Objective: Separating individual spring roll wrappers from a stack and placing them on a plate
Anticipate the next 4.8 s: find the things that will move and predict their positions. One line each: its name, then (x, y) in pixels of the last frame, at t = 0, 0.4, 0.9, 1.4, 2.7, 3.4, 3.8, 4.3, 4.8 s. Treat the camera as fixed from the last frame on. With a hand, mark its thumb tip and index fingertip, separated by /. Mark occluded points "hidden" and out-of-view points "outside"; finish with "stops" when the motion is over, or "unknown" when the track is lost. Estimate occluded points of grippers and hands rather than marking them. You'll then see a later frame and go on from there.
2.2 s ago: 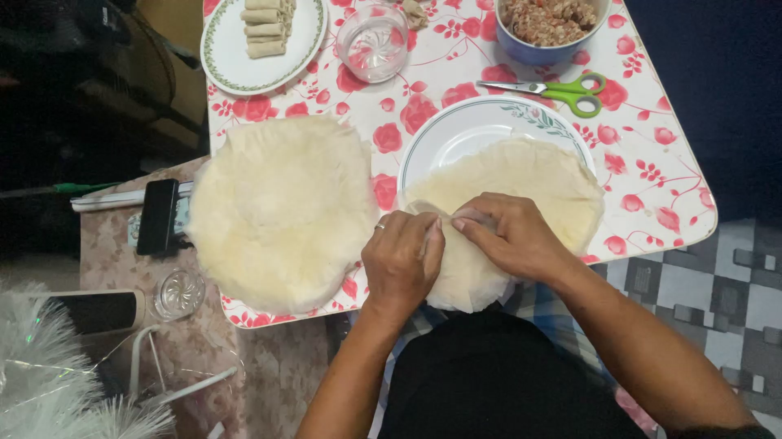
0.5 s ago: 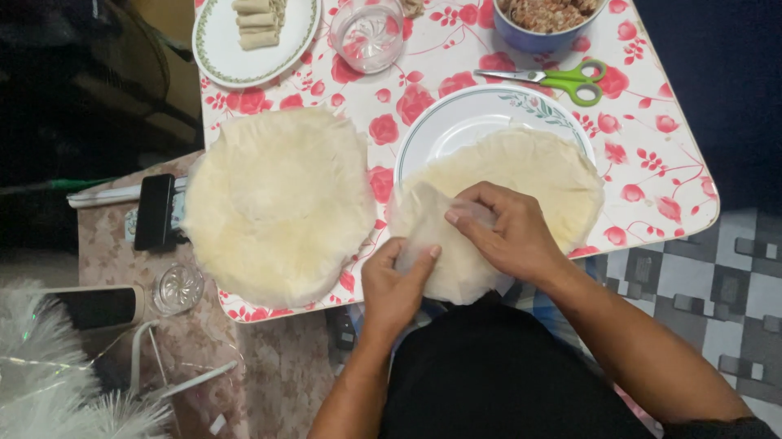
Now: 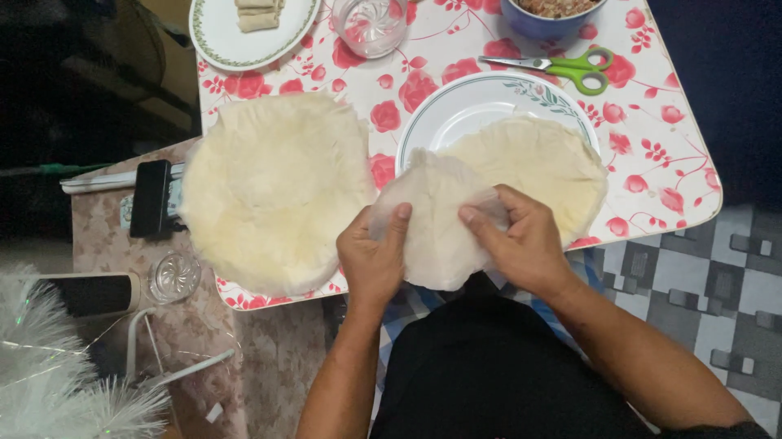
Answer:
thin spring roll wrapper piece: (415, 222) (415, 211) (403, 203) (398, 207) (396, 205) (396, 214) (394, 217) (402, 234) (389, 243)
thin spring roll wrapper piece: (445, 226) (458, 217) (455, 210) (458, 209) (483, 204) (489, 209) (492, 211) (476, 223) (477, 242)
left hand: (408, 202)/(402, 221) (398, 200)/(393, 214) (420, 180)/(410, 199) (388, 186)/(388, 198) (386, 188)/(377, 195) (370, 185)/(368, 193) (362, 191)/(362, 198) (412, 219)/(405, 217) (373, 216)/(369, 221)
right hand: (467, 212)/(465, 204) (483, 192)/(485, 190) (445, 237)/(452, 208) (490, 210)/(486, 202) (510, 184)/(505, 177) (536, 172)/(539, 173) (548, 176)/(549, 177) (508, 218)/(515, 200) (496, 220)/(502, 206)

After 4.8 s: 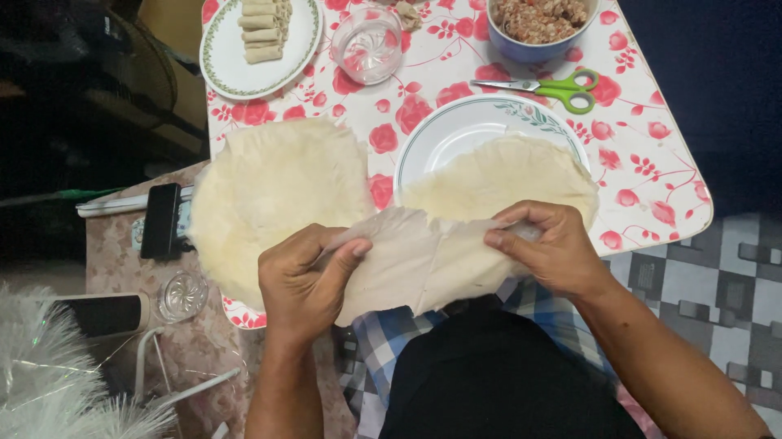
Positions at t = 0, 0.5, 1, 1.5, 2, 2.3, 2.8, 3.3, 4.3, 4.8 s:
thin spring roll wrapper piece: (381, 262) (369, 259) (366, 260) (360, 243) (394, 219) (388, 226) (347, 252) (323, 270) (201, 295) (183, 272)
thin spring roll wrapper piece: (470, 259) (470, 259) (473, 264) (468, 255) (465, 238) (468, 215) (449, 258) (443, 263) (488, 233) (498, 225)
left hand: (366, 238)/(362, 242) (339, 238)/(338, 245) (335, 230)/(331, 237) (352, 225)/(347, 233) (391, 161)/(389, 175) (353, 149)/(354, 171) (291, 199)/(295, 210) (279, 232)/(278, 241) (143, 294)/(149, 301) (137, 273)/(146, 274)
right hand: (488, 237)/(493, 223) (495, 242)/(499, 229) (498, 242)/(497, 230) (492, 241)/(489, 222) (433, 322)/(479, 270) (449, 271)/(469, 247) (458, 245)/(449, 246) (470, 255)/(464, 256) (535, 208)/(531, 207) (549, 201)/(553, 193)

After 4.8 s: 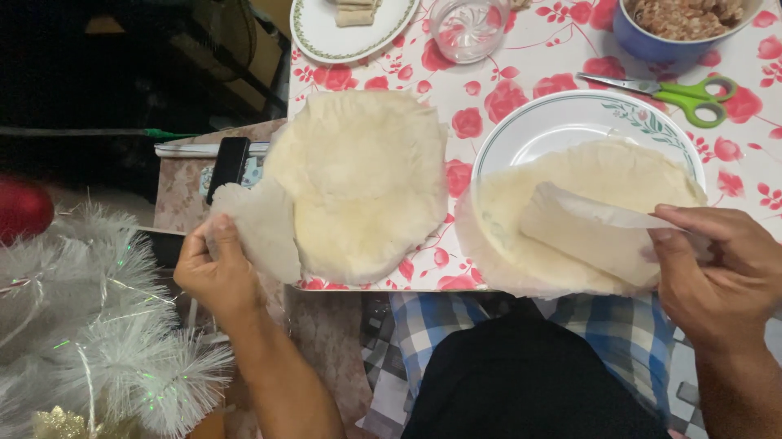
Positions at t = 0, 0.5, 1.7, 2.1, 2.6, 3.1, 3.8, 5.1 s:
thin spring roll wrapper piece: (263, 226) (278, 207) hidden (399, 59) hidden hidden hidden hidden
thin spring roll wrapper piece: (593, 234) (583, 241) (600, 242) (590, 240) (540, 215) (394, 159) (376, 198) hidden
left hand: (221, 219)/(226, 221) (255, 174)/(261, 178) (429, 201)/(431, 198) (427, 209)/(423, 206) (449, 248)/(450, 247) (391, 218)/(415, 185) (358, 207)/(350, 179) (557, 303)/(548, 264)
right hand: (662, 219)/(669, 211) (646, 219)/(647, 211) (661, 225)/(665, 214) (647, 222)/(650, 214) (560, 169)/(554, 165) (386, 147)/(388, 136) (425, 287)/(418, 273) (650, 281)/(665, 269)

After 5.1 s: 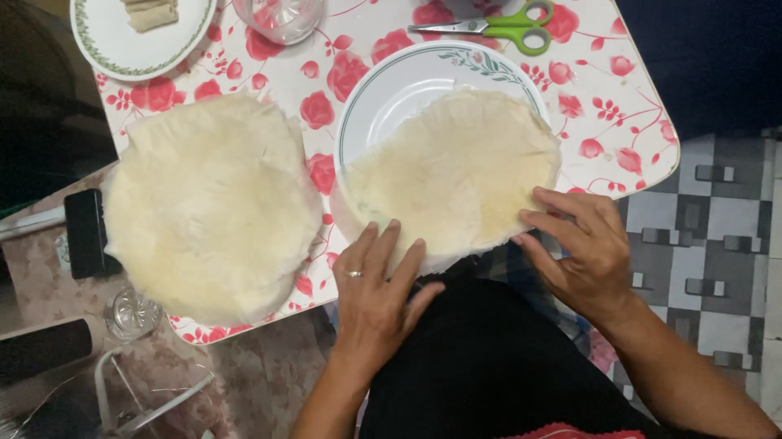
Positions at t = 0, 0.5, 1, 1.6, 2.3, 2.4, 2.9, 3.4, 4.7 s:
stuck-together spring roll wrapper pieces: (409, 210) (410, 205) (412, 208) (410, 207) (405, 212) (405, 211) (430, 204) (436, 199) (427, 199)
left hand: (442, 280)/(420, 247) (393, 229)/(392, 221) (373, 222)/(383, 214) (371, 237)/(375, 210) (402, 264)/(394, 237) (407, 261)/(399, 233) (443, 240)/(440, 217) (444, 212)/(441, 188) (437, 223)/(420, 190)
right hand: (518, 231)/(525, 215) (504, 259)/(502, 241) (452, 254)/(442, 226) (425, 261)/(420, 228) (425, 281)/(418, 242) (428, 279)/(423, 239) (452, 252)/(455, 217) (461, 222)/(452, 201) (445, 210)/(445, 198)

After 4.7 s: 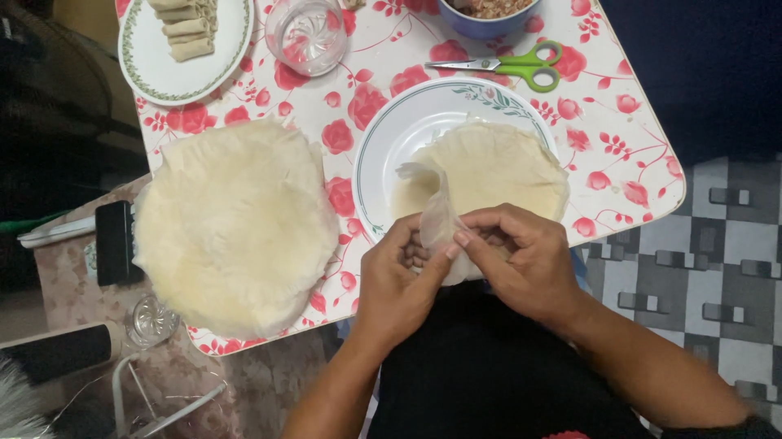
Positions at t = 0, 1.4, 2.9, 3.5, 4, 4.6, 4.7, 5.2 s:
stuck-together spring roll wrapper pieces: (440, 222) (433, 222) (427, 211) (415, 218) (418, 223) (422, 246) (424, 245) (428, 250)
left hand: (451, 248)/(435, 216) (431, 237)/(416, 207) (421, 239)/(402, 208) (393, 241)/(382, 213) (403, 241)/(392, 215) (390, 211)/(402, 221) (383, 210)/(394, 217) (385, 220)/(397, 229)
right hand: (459, 236)/(459, 225) (435, 239)/(436, 200) (434, 243)/(432, 223) (449, 227)/(447, 205) (422, 223)/(419, 208) (419, 223)/(415, 213) (424, 213)/(423, 208) (415, 214)/(413, 204)

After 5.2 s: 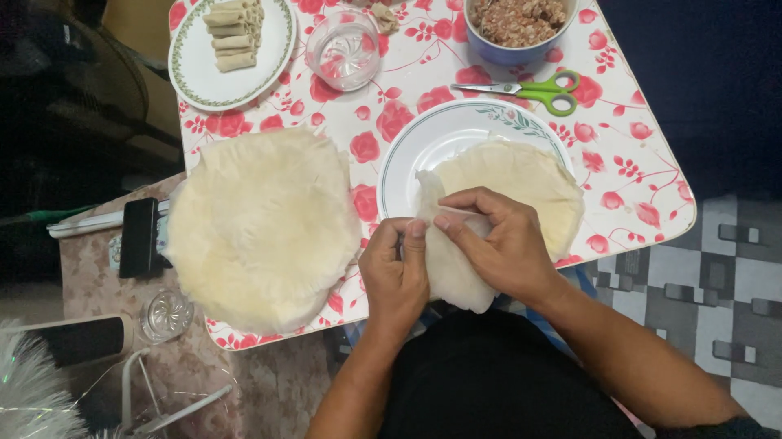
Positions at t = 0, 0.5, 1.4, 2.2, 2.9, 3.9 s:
stuck-together spring roll wrapper pieces: (452, 250) (449, 253) (443, 245) (443, 243) (441, 240) (446, 234)
left hand: (414, 220)/(423, 230) (419, 222)/(424, 227) (399, 221)/(408, 232) (427, 208)/(425, 219) (384, 213)/(394, 232) (376, 214)/(381, 227)
right hand: (442, 216)/(440, 207) (448, 221)/(445, 220) (463, 211)/(460, 215) (456, 236)/(457, 217) (470, 207)/(471, 213) (474, 211)/(485, 213)

